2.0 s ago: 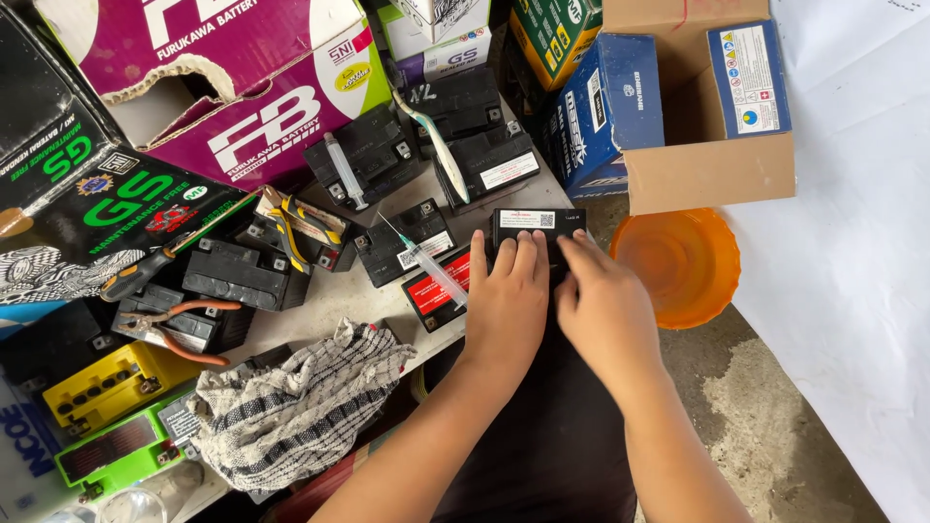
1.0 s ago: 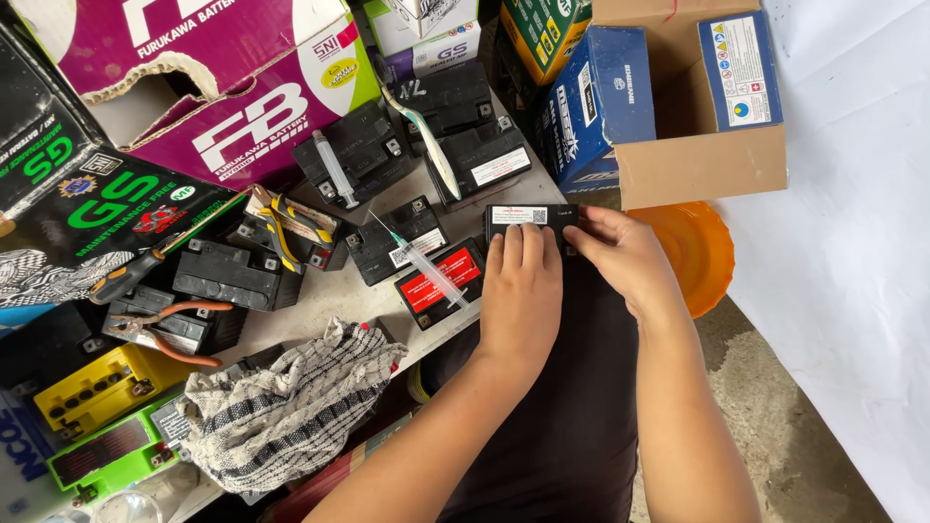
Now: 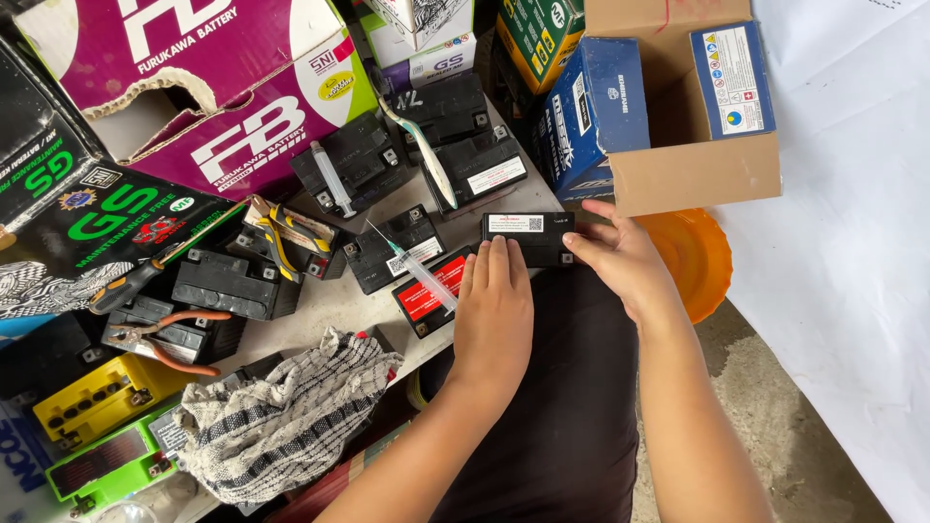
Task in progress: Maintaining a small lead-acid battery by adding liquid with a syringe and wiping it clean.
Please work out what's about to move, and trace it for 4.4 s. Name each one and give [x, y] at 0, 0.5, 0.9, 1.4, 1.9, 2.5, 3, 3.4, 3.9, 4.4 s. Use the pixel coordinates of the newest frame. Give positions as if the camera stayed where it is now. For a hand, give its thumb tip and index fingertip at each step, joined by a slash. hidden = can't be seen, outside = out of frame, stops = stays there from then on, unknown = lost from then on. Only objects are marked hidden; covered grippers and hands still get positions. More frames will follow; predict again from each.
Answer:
left hand: [515, 284]/[514, 241] [509, 281]/[512, 240] [512, 283]/[515, 241] [513, 307]/[519, 256] [512, 283]/[518, 242] [517, 281]/[524, 234] [521, 285]/[521, 238] [524, 281]/[534, 234] [524, 282]/[533, 235] [511, 291]/[505, 245]
right hand: [564, 241]/[586, 206] [565, 253]/[555, 229] [531, 287]/[525, 242] [534, 281]/[522, 238] [532, 282]/[522, 244] [542, 292]/[533, 247] [551, 287]/[547, 243] [564, 289]/[551, 240] [559, 283]/[564, 238] [569, 288]/[571, 234]

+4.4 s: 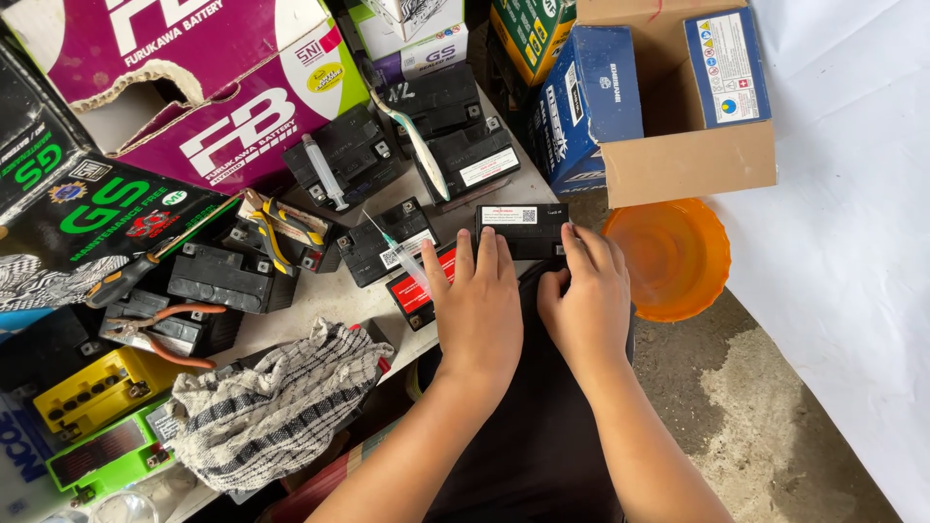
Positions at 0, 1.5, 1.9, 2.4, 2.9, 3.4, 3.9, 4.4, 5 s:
left hand: [505, 283]/[498, 237] [511, 268]/[513, 228] [531, 267]/[533, 228] [528, 271]/[533, 224] [531, 271]/[539, 222] [529, 269]/[540, 222] [518, 268]/[528, 229] [540, 266]/[554, 227] [540, 265]/[556, 226]
right hand: [564, 278]/[564, 224] [558, 230]/[575, 217] [556, 229]/[585, 206] [558, 228]/[584, 204] [556, 226]/[581, 203] [567, 224]/[586, 202] [562, 227]/[581, 204] [565, 231]/[592, 200] [595, 247]/[590, 215]

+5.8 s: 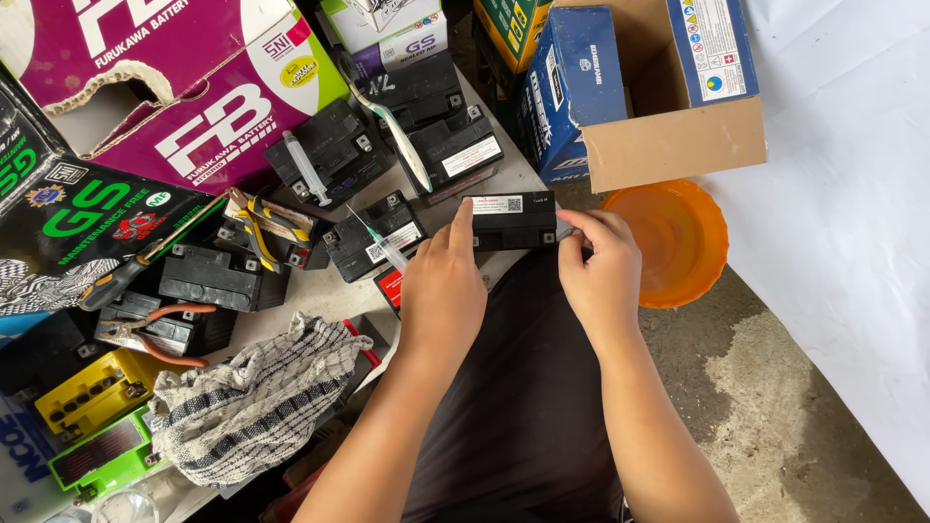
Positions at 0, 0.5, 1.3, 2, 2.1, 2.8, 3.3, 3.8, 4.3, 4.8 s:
black battery cap strip: [510, 221] [510, 223] [547, 228] [508, 224] stops
left hand: [460, 259]/[467, 203] [473, 250]/[466, 201] [514, 264]/[518, 259] [484, 263]/[480, 230] [483, 267]/[485, 228] [491, 266]/[481, 225] [485, 259]/[482, 226] [488, 259]/[494, 221] [500, 248]/[499, 217] [496, 247]/[506, 214]
right hand: [580, 239]/[559, 211] [577, 239]/[558, 212] [557, 234]/[585, 186] [524, 225]/[509, 214] [524, 222]/[509, 210] [515, 225]/[506, 212] [544, 223]/[566, 178] [547, 224]/[570, 208] [543, 253]/[545, 221] [543, 267]/[541, 217]

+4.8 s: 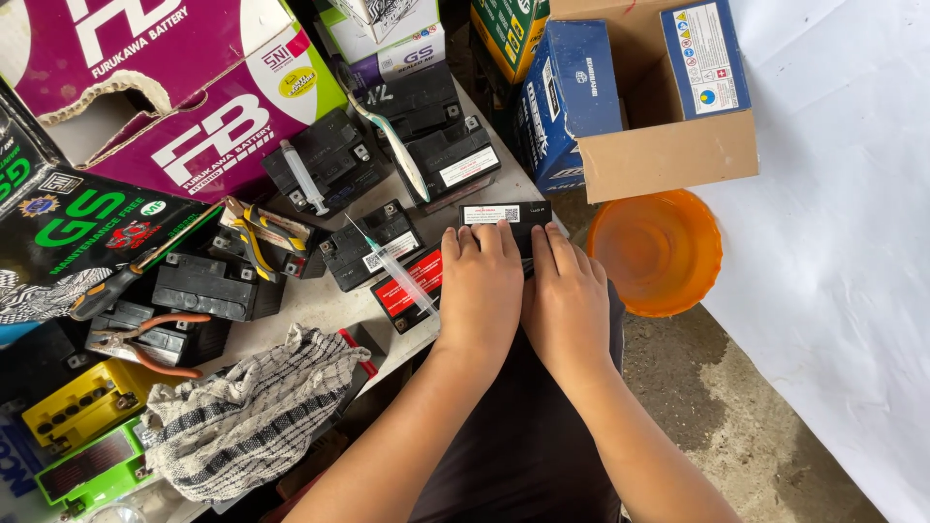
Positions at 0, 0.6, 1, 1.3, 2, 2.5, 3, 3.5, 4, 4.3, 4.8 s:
black battery cap strip: [507, 231] [508, 231] [509, 229] [509, 229] [509, 227] [509, 227] [508, 228] [508, 230] [488, 220] stops
left hand: [491, 256]/[500, 223] [507, 255]/[515, 218] [513, 264]/[514, 218] [516, 256]/[520, 218] [516, 261]/[523, 220] [510, 266]/[517, 226] [488, 276]/[492, 234] [490, 272]/[494, 233] [518, 312]/[525, 263] [504, 442]/[512, 399] [307, 438]/[122, 392]
right hand: [537, 276]/[535, 227] [529, 274]/[517, 229] [540, 276]/[530, 226] [541, 273]/[531, 228] [561, 267]/[551, 220] [561, 260]/[552, 220] [559, 260]/[554, 220] [552, 270]/[539, 229] [549, 266]/[545, 221] [542, 275]/[539, 250] [193, 437]/[166, 347]

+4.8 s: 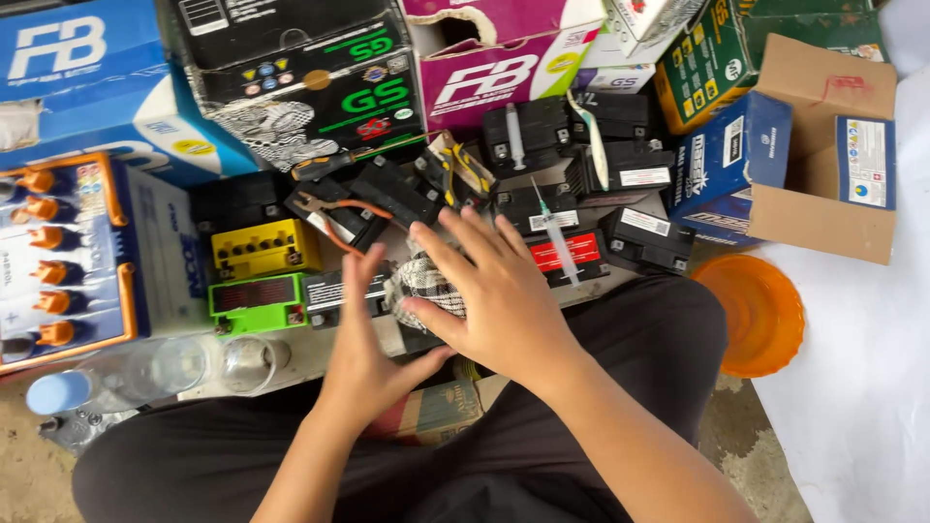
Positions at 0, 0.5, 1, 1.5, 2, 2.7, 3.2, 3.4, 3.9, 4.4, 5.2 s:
black and white checkered cloth: [426, 291] [453, 266] [440, 273] [427, 285] [428, 292] [414, 303] [421, 304] [448, 310] [427, 300] [488, 286] [434, 306]
left hand: [447, 354]/[351, 254] [453, 350]/[371, 242] [448, 351]/[368, 242] [442, 350]/[367, 241] [446, 352]/[378, 242] [429, 349]/[411, 311] [440, 348]/[420, 293] [441, 356]/[419, 290] [429, 335]/[421, 289] [445, 352]/[423, 281] [440, 339]/[423, 304]
right hand: [406, 306]/[419, 225] [448, 283]/[437, 236] [437, 292]/[413, 253] [426, 307]/[396, 276] [405, 312]/[375, 282] [411, 343]/[374, 294] [397, 328]/[370, 295] [432, 337]/[410, 312] [385, 330]/[365, 306] [445, 294]/[436, 261] [380, 319]/[363, 294]

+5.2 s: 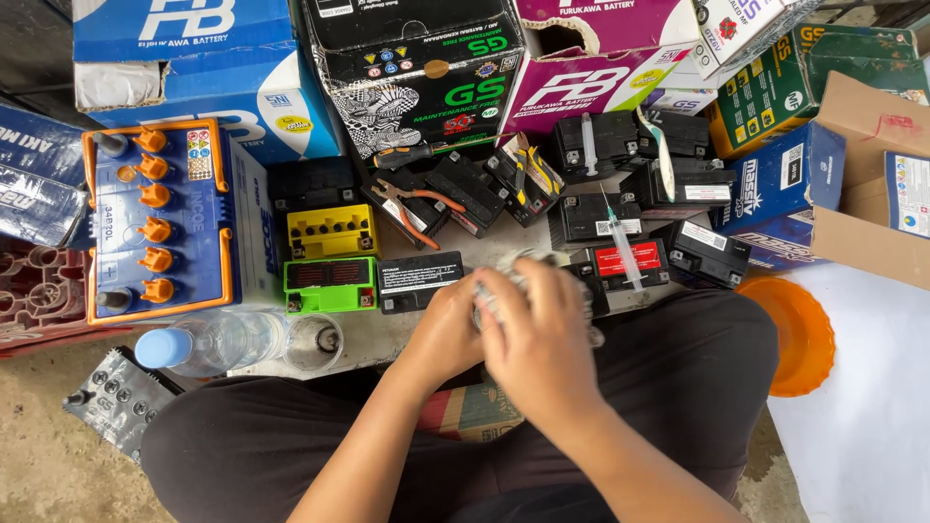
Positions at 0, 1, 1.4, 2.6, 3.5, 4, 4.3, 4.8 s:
black and white checkered cloth: [535, 298] [600, 289] [526, 303] [532, 302] [582, 298] [524, 299] [565, 286] [575, 279]
left hand: [513, 332]/[502, 296] [528, 348]/[511, 281] [509, 342]/[505, 279] [508, 334]/[499, 294] [526, 347]/[510, 282] [516, 345]/[504, 286] [521, 349]/[506, 284] [526, 352]/[509, 279]
right hand: [483, 301]/[475, 275] [553, 291]/[559, 259] [476, 317]/[476, 276] [480, 308]/[474, 268] [539, 311]/[540, 271] [469, 316]/[453, 290] [524, 278]/[516, 240] [537, 267]/[531, 232]

